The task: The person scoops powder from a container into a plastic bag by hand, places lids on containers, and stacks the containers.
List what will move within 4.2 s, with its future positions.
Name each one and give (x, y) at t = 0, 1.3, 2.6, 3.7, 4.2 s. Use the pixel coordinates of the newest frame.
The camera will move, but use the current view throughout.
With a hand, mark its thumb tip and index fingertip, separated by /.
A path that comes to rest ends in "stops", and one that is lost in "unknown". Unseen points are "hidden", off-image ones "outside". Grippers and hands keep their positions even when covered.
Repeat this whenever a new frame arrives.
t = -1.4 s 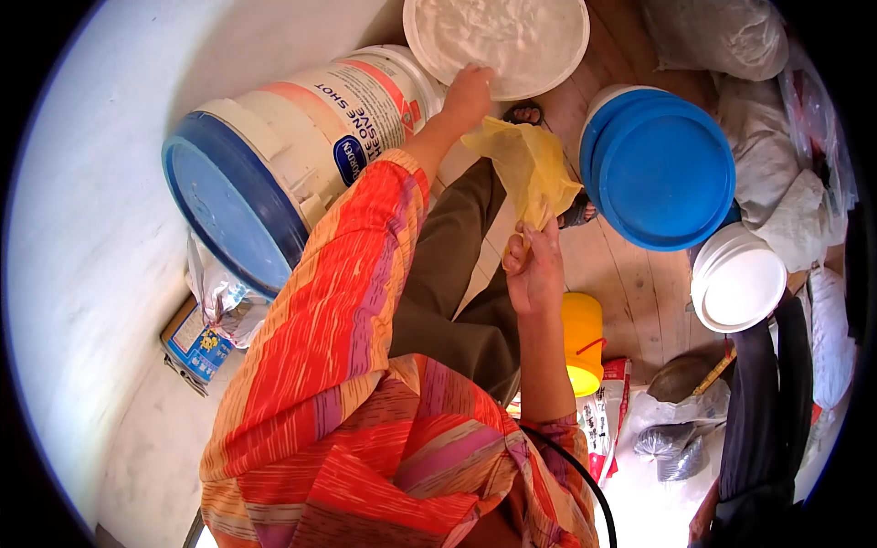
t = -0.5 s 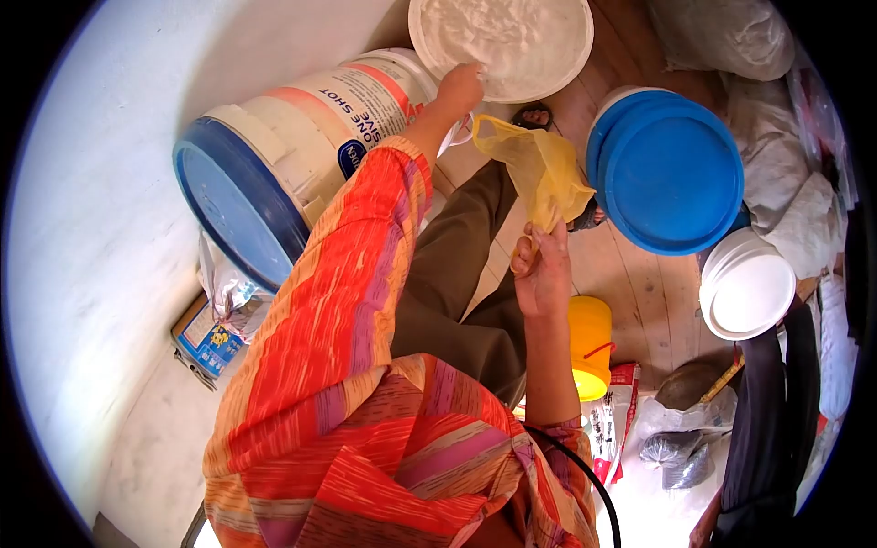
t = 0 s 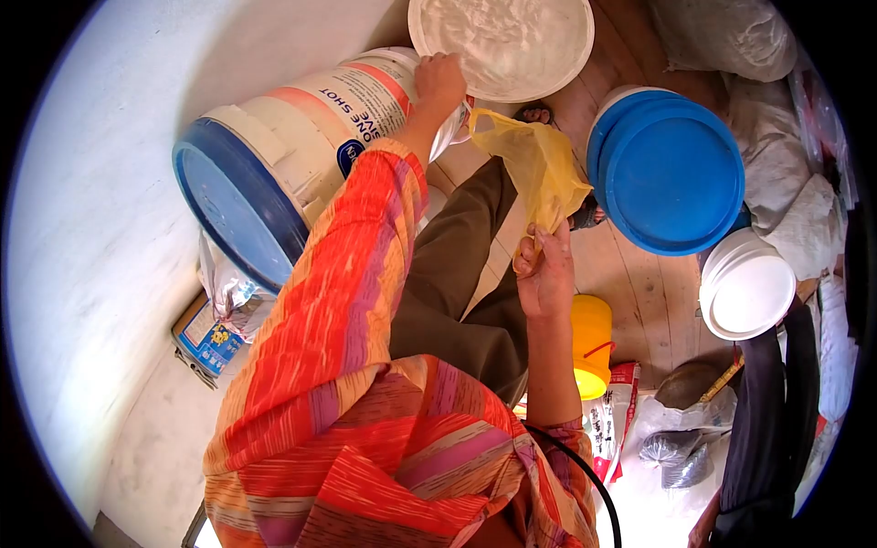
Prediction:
yellow plastic bag: (543, 170) (545, 168) (548, 179) (563, 148) (562, 156)
left hand: (457, 71)/(457, 61) (441, 66)/(440, 63) (537, 91)/(525, 78) (531, 103)/(538, 102) (558, 155)/(555, 151)
right hand: (541, 232)/(549, 206) (535, 224)/(542, 201) (538, 235)/(545, 211) (567, 181)/(577, 156) (558, 199)/(567, 173)

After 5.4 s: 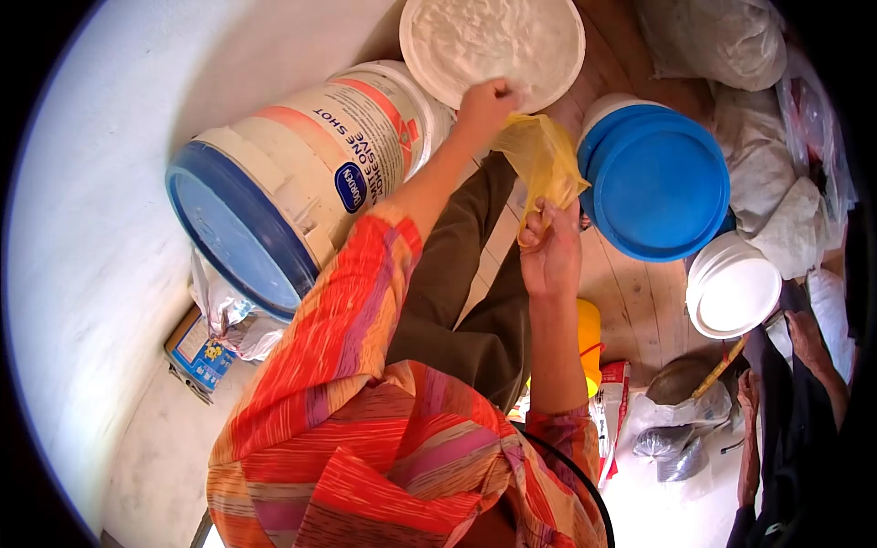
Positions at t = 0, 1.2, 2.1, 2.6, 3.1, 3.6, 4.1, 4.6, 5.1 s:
yellow plastic bag: (547, 160) (547, 156) (542, 156) (539, 150) (582, 194) (604, 211) (613, 344) (619, 363) (624, 367)
white plastic bucket lid: (740, 295) (740, 295) (740, 295) (740, 295) (740, 295) (740, 295) (740, 295) (742, 333) (804, 290)
left hand: (519, 100)/(518, 100) (526, 118)/(523, 116) (507, 29)/(496, 14) (416, 22)/(414, 21) (433, 27)/(431, 24) (566, 246)/(567, 244) (627, 321)/(632, 313) (702, 318)/(710, 318) (742, 311)/(757, 296)
right hand: (551, 205)/(560, 184) (549, 198)/(560, 173) (549, 212)/(558, 191) (540, 207)/(549, 184) (538, 228)/(552, 203) (583, 265)/(590, 251) (589, 369)/(599, 347) (589, 386)/(597, 366) (595, 386)/(602, 372)

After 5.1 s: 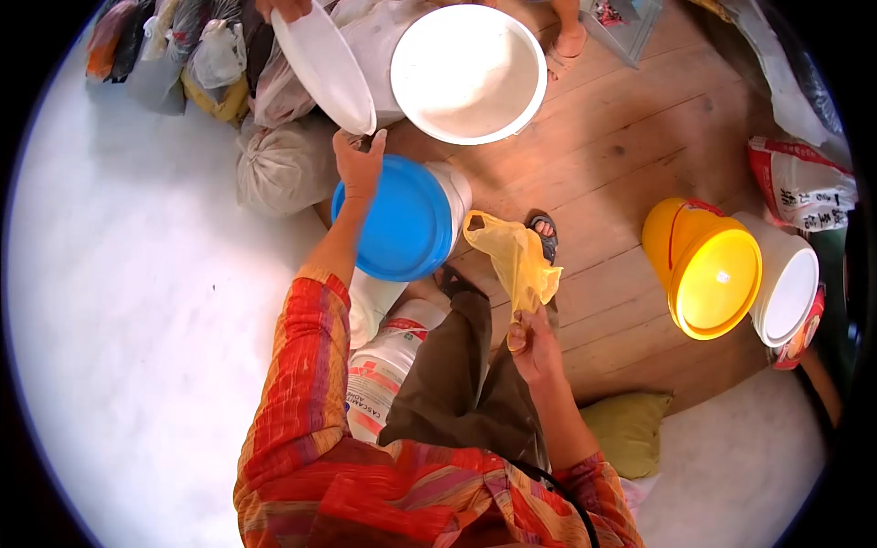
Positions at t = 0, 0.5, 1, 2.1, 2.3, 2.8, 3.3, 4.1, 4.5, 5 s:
yellow plastic bag: (521, 260) (521, 261) (479, 266) (495, 241) (489, 249) (484, 264) (473, 273) (462, 293) (493, 305) (496, 292)
blue plastic bucket lid: (393, 218) (393, 218) (393, 218) (393, 218) (393, 218) (393, 218) (393, 218) (380, 231) (397, 229) (340, 287)
white plastic bucket lid: (325, 66) (442, 84) (421, 98) (455, 80) (453, 74) (450, 84) (444, 81) stops
left hand: (381, 132)/(358, 129) (463, 152)/(441, 130) (442, 163)/(440, 157) (492, 146)/(482, 129) (495, 141)/(483, 123) (484, 154)/(478, 139) (398, 267)/(400, 269) (385, 275)/(380, 281) (395, 284)/(383, 282) (364, 330)/(365, 328)
right hand: (526, 314)/(525, 295) (532, 316)/(530, 305) (505, 306)/(504, 292) (521, 293)/(521, 279) (519, 293)/(517, 281) (514, 293)/(512, 283) (508, 293)/(507, 290) (498, 315)/(493, 310) (522, 319)/(520, 317) (538, 326)/(535, 333)

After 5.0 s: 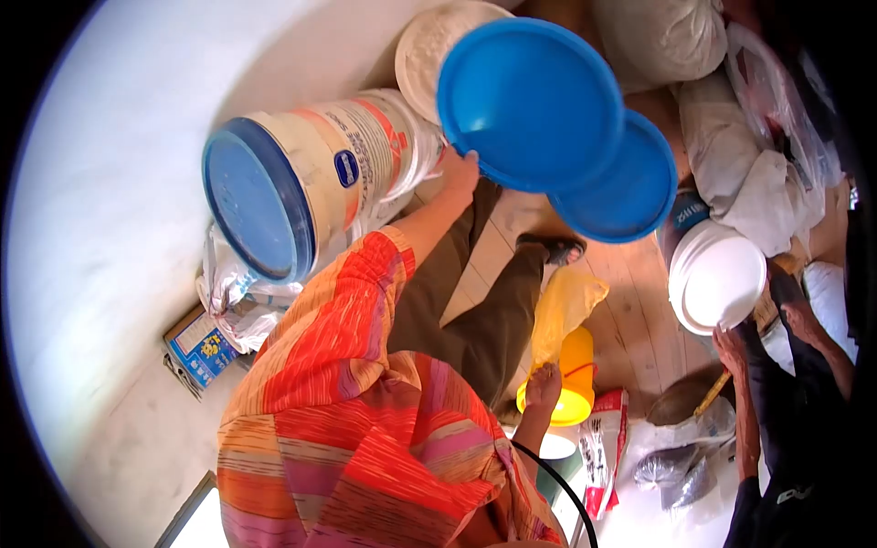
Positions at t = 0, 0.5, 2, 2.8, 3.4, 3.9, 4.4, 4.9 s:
yellow plastic bag: (563, 310) (561, 304) (550, 354) (557, 385) (550, 511) (563, 527) (567, 484) (579, 479)
blue plastic bucket lid: (530, 105) (464, 65) (462, 64) (452, 65) stops
left hand: (475, 151)/(471, 142) (441, 122)/(440, 117) (442, 98)/(441, 76) (465, 171)/(471, 161) (430, 289)/(436, 273) (408, 319)/(420, 303) (391, 354)/(400, 344) (411, 371)/(413, 362)
right hand: (553, 364)/(549, 365) (554, 359)/(553, 352) (545, 402)/(544, 392) (560, 455)/(566, 444) (549, 534)/(573, 523) outside (577, 530)/(586, 522) (586, 512)/(592, 502)

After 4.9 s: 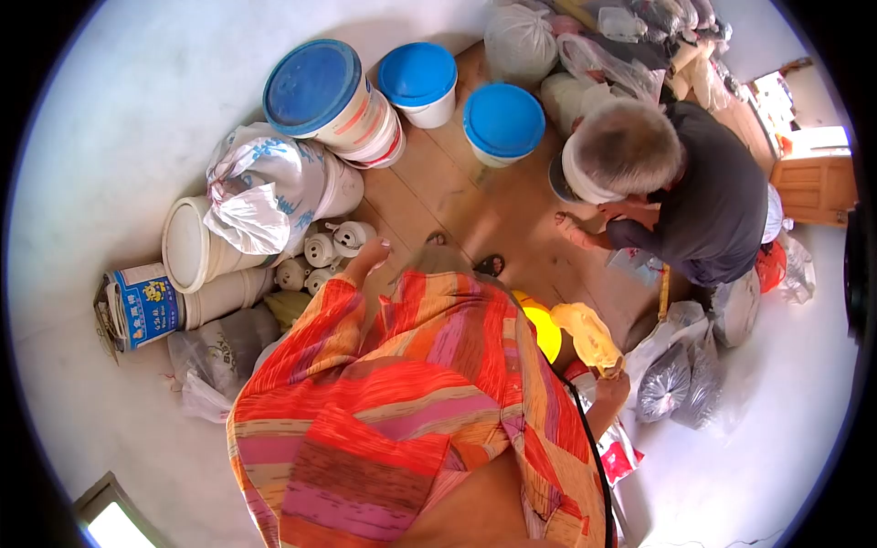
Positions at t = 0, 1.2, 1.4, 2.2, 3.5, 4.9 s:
yellow plastic bag: (588, 336) (555, 300) (550, 304) (532, 319) (525, 327) (501, 306)
left hand: (389, 250)/(390, 247) (316, 175)/(317, 169) (316, 129)/(313, 116) (321, 124)/(319, 111) (316, 124)/(319, 113) (314, 124)/(315, 113)
right hand: (620, 371)/(618, 358) (609, 337)/(602, 329) (605, 344)/(599, 335) (588, 351)/(581, 339) (575, 366)/(567, 355) (556, 346)/(552, 337)

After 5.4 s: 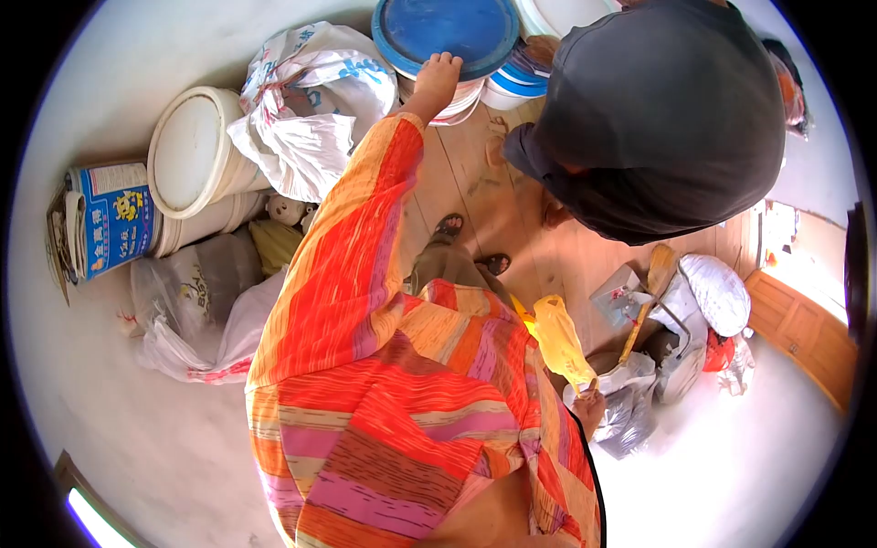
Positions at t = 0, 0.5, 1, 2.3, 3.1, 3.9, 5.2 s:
yellow plastic bag: (559, 340) (556, 345) (557, 338) (558, 337) (548, 352) (552, 376) (567, 333)
left hand: (448, 76)/(456, 66) (448, 75)/(457, 66) (449, 74)/(457, 66) (447, 76)/(457, 65) (452, 74)/(459, 66) (563, 169)/(564, 164) (404, 207)/(405, 204)
right hand: (597, 390)/(594, 379) (592, 391)/(588, 380) (596, 387)/(592, 378) (589, 385)/(586, 374) (576, 392)/(575, 383) (577, 428)/(573, 420) (594, 378)/(591, 368)

